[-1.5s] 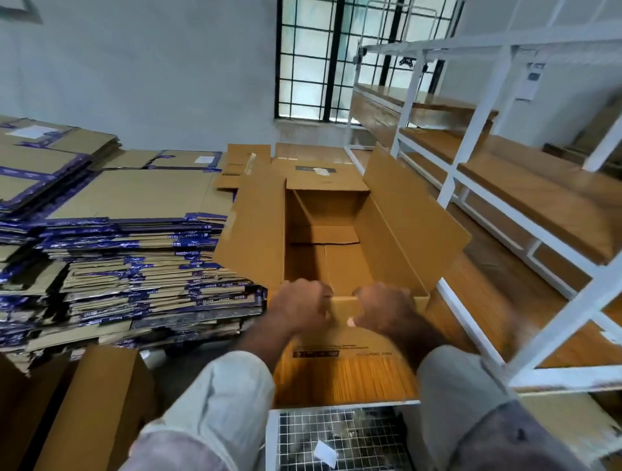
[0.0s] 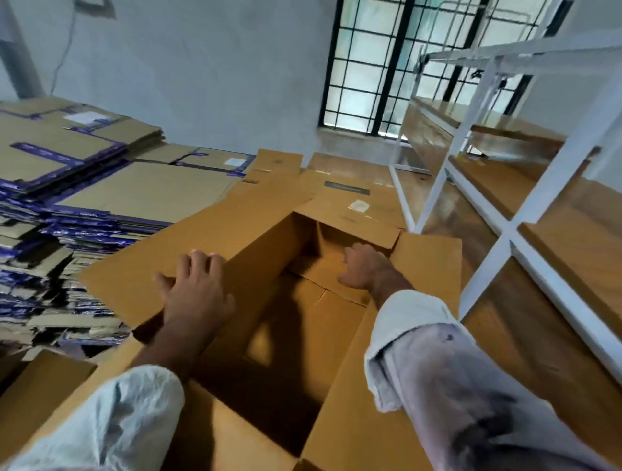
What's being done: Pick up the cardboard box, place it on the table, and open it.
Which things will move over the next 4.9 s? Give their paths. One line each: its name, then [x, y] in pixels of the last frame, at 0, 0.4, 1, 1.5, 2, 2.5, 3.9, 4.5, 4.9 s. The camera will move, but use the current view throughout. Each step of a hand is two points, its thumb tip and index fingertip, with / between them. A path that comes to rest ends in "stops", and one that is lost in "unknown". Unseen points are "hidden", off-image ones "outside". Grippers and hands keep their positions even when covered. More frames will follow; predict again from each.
brown Crompton cardboard box: [287, 325] [282, 318] [285, 328] [269, 346] [266, 367] [258, 463] [317, 452] outside [297, 424]
left hand: [237, 296]/[220, 253] [241, 299]/[224, 253] [234, 292]/[222, 257] [306, 413]/[297, 361] outside/[295, 467] outside outside [225, 449]/[245, 411] outside/[285, 426]
right hand: [338, 276]/[346, 262] [359, 232]/[370, 198] [346, 235]/[357, 219] [269, 229]/[286, 215] outside outside outside/[269, 443] outside/[259, 449] [427, 453]/[473, 412]

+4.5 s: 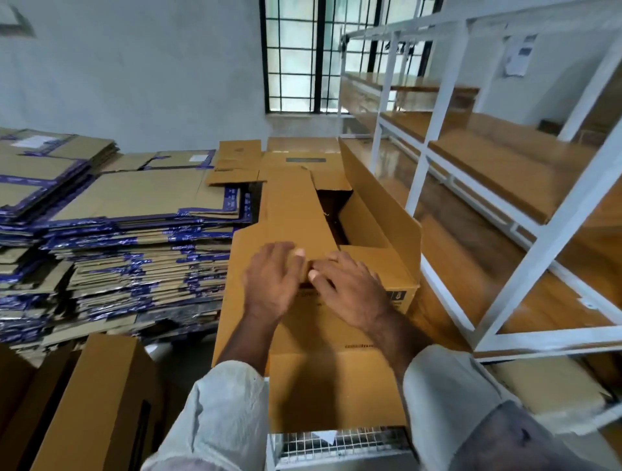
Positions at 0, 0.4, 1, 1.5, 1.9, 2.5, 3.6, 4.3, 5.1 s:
brown Crompton cardboard box: [321, 267] [326, 258] [321, 258] [309, 267] [309, 259] [296, 274] [307, 244] [299, 232] [309, 247]
left hand: [300, 249]/[299, 251] [349, 293]/[320, 257] [332, 271]/[330, 242] [189, 272]/[175, 262] [197, 225]/[186, 226] [209, 227]/[216, 207] [287, 199]/[267, 172] [285, 186]/[263, 165] [236, 191]/[225, 191]
right hand: [315, 274]/[311, 266] [393, 251]/[413, 231] [339, 261]/[350, 243] [317, 265]/[330, 251] [308, 240]/[321, 230] [283, 327]/[301, 307] [305, 188]/[303, 180] [316, 191]/[319, 165] [340, 199]/[349, 183]

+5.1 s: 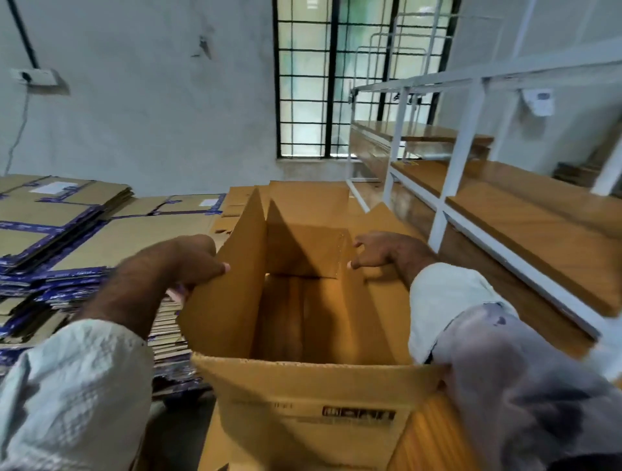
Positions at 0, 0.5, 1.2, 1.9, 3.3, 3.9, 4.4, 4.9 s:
brown Crompton cardboard box: [311, 325] [299, 345] [285, 339] [303, 333] [282, 373] [243, 347] [219, 279] [232, 200]
left hand: [227, 264]/[216, 260] [218, 265]/[216, 265] [247, 237]/[262, 254] [284, 247]/[279, 242] [169, 444]/[168, 454] [176, 410]/[170, 402] [139, 287]/[142, 287] [182, 214]/[162, 217]
right hand: [349, 264]/[358, 243] [391, 270]/[391, 266] [292, 326]/[308, 308] [338, 290]/[336, 266] [312, 451]/[321, 444] [307, 429]/[308, 432] [283, 308]/[293, 306] [278, 213]/[284, 212]

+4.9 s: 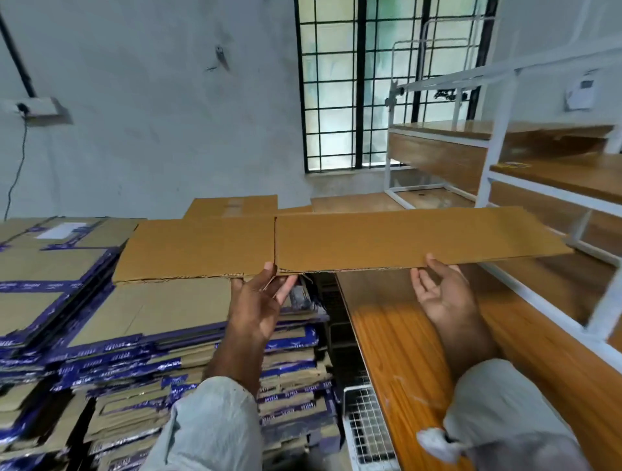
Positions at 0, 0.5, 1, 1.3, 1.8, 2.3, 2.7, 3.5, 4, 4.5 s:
brown Crompton cardboard box: [335, 241] [330, 207] [352, 233] stops
left hand: [279, 273]/[238, 275] [298, 220]/[279, 227] [323, 255]/[323, 262] [322, 255]/[320, 263] [322, 246]/[320, 248] [302, 283]/[297, 274] [336, 364]/[324, 338] outside unknown
right hand: [420, 258]/[429, 255] [380, 218]/[385, 218] [389, 250]/[392, 251] [388, 248]/[390, 250] [345, 245]/[348, 243] [324, 282]/[339, 262] [371, 366]/[393, 331] outside unknown

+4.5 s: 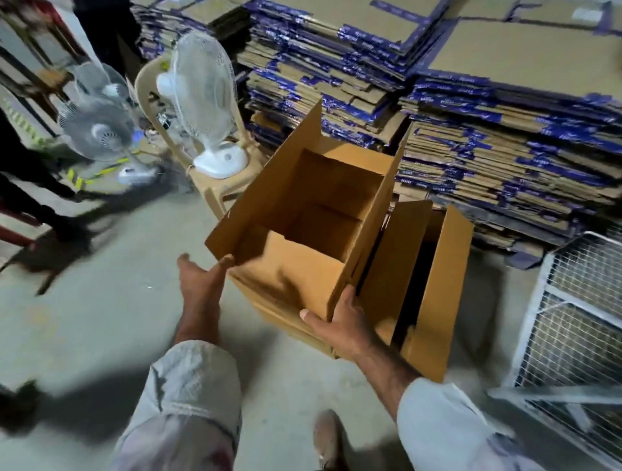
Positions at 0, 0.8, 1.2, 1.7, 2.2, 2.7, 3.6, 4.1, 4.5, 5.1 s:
brown Crompton cardboard box: [311, 228] [312, 214] [359, 149] outside outside outside outside outside outside outside
left hand: [234, 253]/[192, 254] [223, 223]/[223, 214] [270, 184]/[268, 179] outside outside outside outside outside outside outside
right hand: [303, 309]/[350, 284] [339, 289]/[340, 311] [429, 233]/[420, 249] outside unknown

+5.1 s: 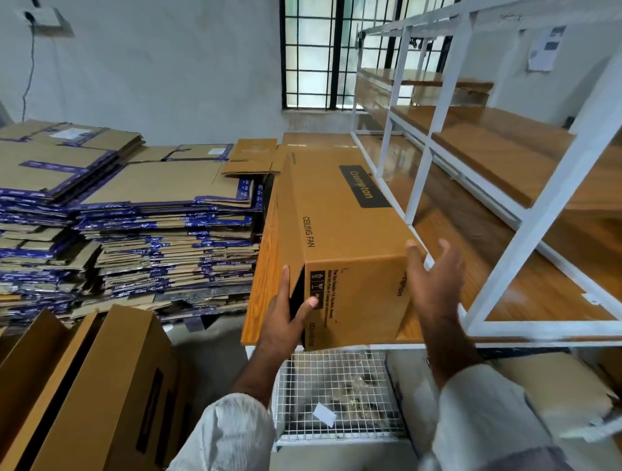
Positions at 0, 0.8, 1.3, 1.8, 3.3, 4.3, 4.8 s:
brown Crompton cardboard box: [342, 243] [324, 255] [331, 245] [332, 248] [335, 243] [331, 240] [316, 236]
left hand: [318, 295]/[284, 263] [302, 340]/[323, 349] [247, 267]/[255, 277] [338, 284]/[320, 248] [339, 276]/[344, 250] [316, 304]/[325, 259] [297, 216]/[286, 216]
right hand: [406, 241]/[432, 243] [294, 321]/[293, 282] [285, 272]/[292, 260] [336, 252]/[333, 236] [352, 320]/[350, 290] [350, 252]/[365, 246] [343, 225]/[362, 216]

